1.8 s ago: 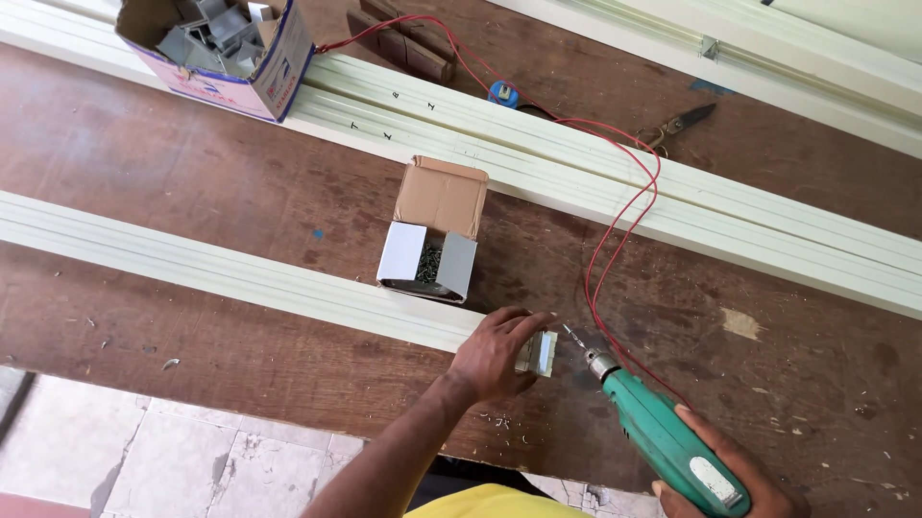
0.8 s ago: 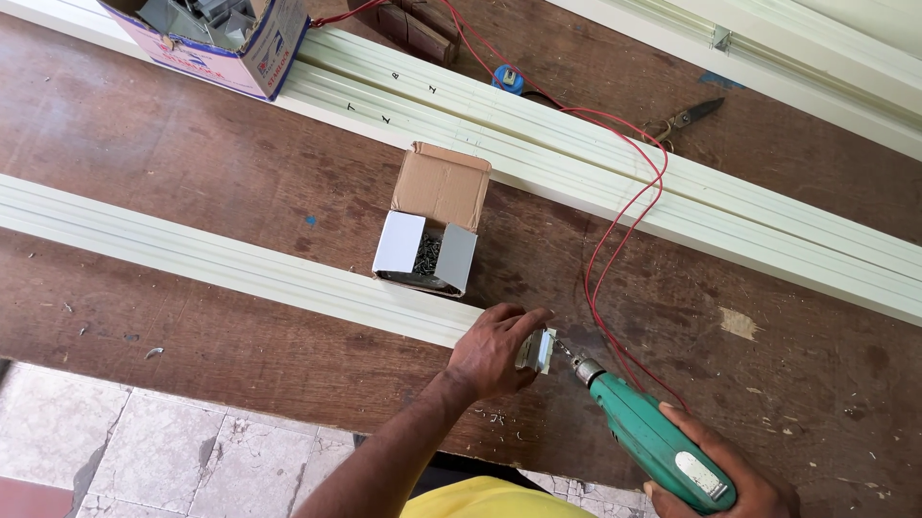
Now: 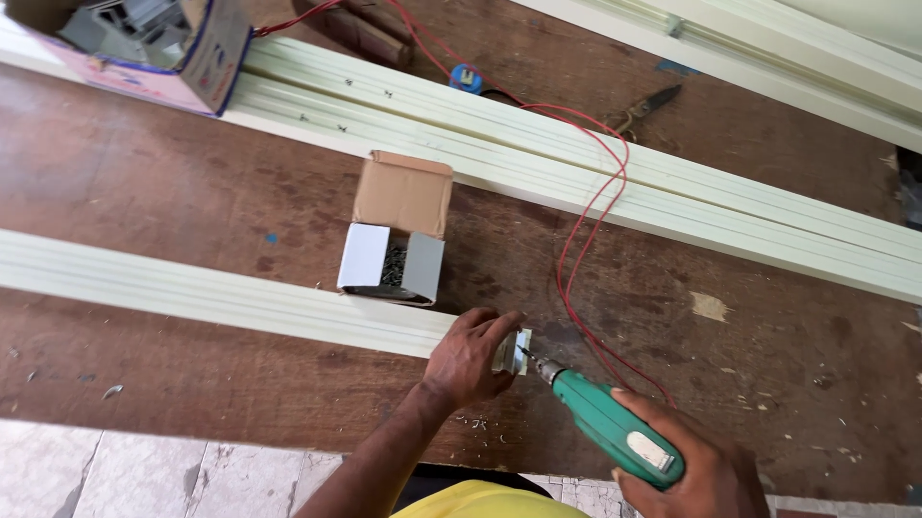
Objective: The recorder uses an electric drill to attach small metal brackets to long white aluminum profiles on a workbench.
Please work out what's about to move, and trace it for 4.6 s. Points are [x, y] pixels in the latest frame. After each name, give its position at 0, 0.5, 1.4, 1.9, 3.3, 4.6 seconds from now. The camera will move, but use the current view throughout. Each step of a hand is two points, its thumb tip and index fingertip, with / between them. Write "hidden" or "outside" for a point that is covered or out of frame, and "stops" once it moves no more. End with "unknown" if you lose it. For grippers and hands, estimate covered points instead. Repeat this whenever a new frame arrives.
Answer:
green electric drill: [608, 423] [595, 385] [590, 368] [571, 356] [616, 463] [565, 448]
long white aluminum profile: [252, 304] [252, 304] [252, 304] [252, 304] [212, 289] [221, 317]
small metal bracket: [519, 351] [518, 348] [518, 344] [515, 350] [525, 393] [525, 393]
left hand: [510, 377]/[519, 314] [506, 374]/[517, 316] [506, 378]/[518, 319] [504, 378]/[517, 320] [462, 333]/[463, 304] [441, 340]/[445, 330]
right hand: [625, 473]/[628, 392] [615, 430]/[600, 344] [620, 421]/[561, 343] [605, 394]/[557, 331] [642, 505]/[642, 428] [572, 487]/[573, 412]

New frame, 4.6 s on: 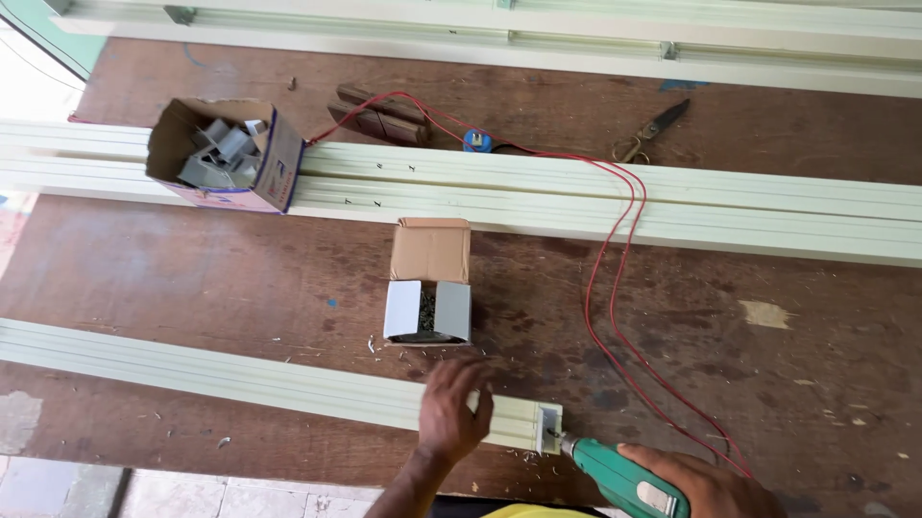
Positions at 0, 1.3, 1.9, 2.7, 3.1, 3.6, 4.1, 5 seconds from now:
green electric drill: [622, 478] [619, 477] [626, 477] [629, 492] [630, 484] [631, 459] [617, 444] [609, 441]
small dark screw: hidden hidden [491, 386] [503, 375] [508, 370] [496, 362] [497, 372] [485, 355]
left hand: [483, 382]/[486, 371] [443, 312]/[451, 303] [483, 381]/[481, 374] [543, 390]/[537, 385] [510, 375]/[506, 371] [489, 365]/[492, 363] [486, 364]/[494, 369] [496, 384]/[507, 377]
right hand: outside/[627, 439] [637, 514]/[624, 443] outside/[630, 438] outside/[634, 454] outside/[630, 449] [648, 510]/[639, 425] [627, 497]/[631, 414] [612, 498]/[627, 417]

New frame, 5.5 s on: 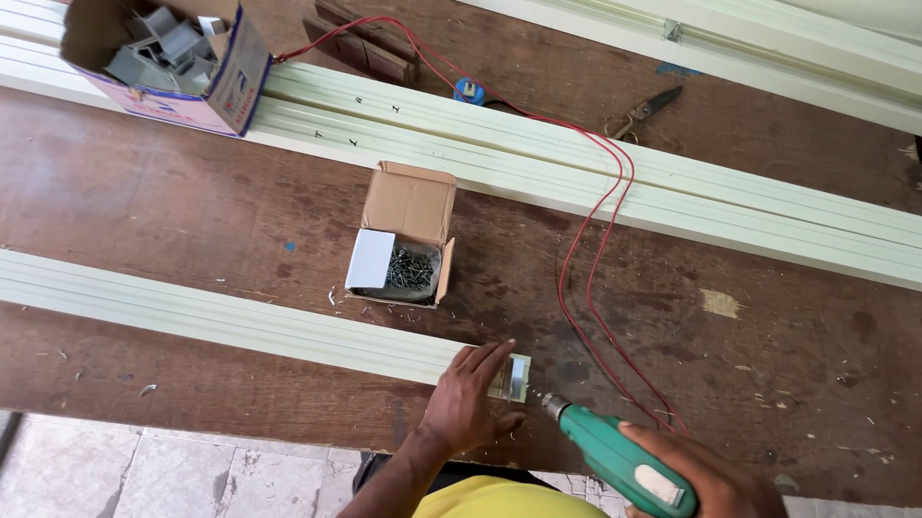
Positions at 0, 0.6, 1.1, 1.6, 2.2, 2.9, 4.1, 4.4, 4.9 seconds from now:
green electric drill: [619, 458] [599, 466] [594, 473] [587, 459] [571, 440] [569, 461] [594, 410] [572, 419] [574, 414]
left hand: [517, 424]/[512, 341] [521, 419]/[515, 350] [514, 410]/[520, 359] [513, 407]/[520, 359] [503, 405]/[513, 352] [404, 279]/[405, 288] [466, 335]/[463, 319] [464, 333]/[468, 324] [459, 329]/[459, 313]
right hand: [631, 505]/[633, 427] [614, 514]/[605, 422] [612, 514]/[590, 451] [597, 490]/[581, 444] [581, 486]/[561, 403] [585, 508]/[565, 419] [603, 480]/[606, 380] [572, 469]/[584, 382] [577, 466]/[588, 380]

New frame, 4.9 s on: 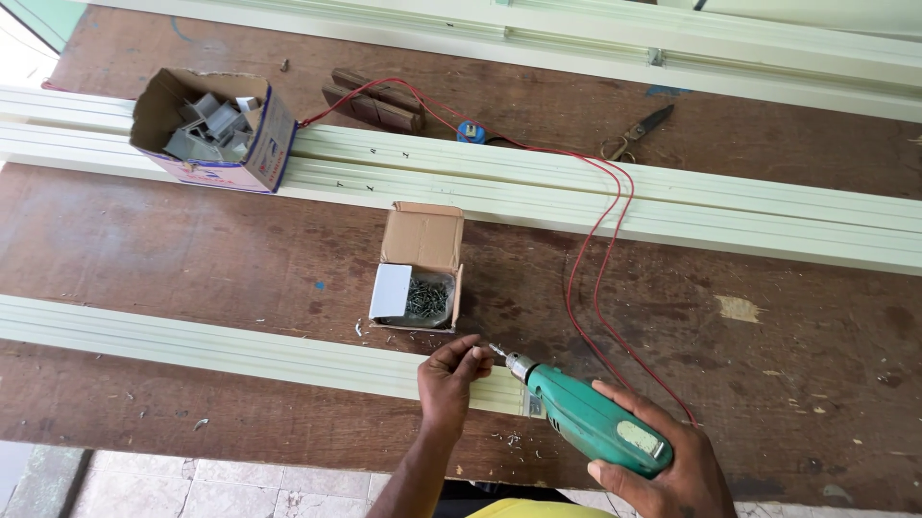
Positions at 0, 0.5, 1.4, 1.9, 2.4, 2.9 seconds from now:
green electric drill: [591, 419] [567, 419] [562, 417] [640, 490] [626, 485] [622, 483]
small dark screw: [481, 347] [483, 353] [486, 334] [561, 417] stops
left hand: [478, 352]/[477, 337] [490, 361]/[483, 341] [491, 375]/[465, 326] [563, 437]/[530, 350] [556, 427]/[533, 353] [537, 428]/[540, 378]
right hand: [598, 467]/[601, 386] [569, 463]/[577, 384] [568, 466]/[572, 383] outside/[652, 454] outside/[629, 445] outside/[624, 463]

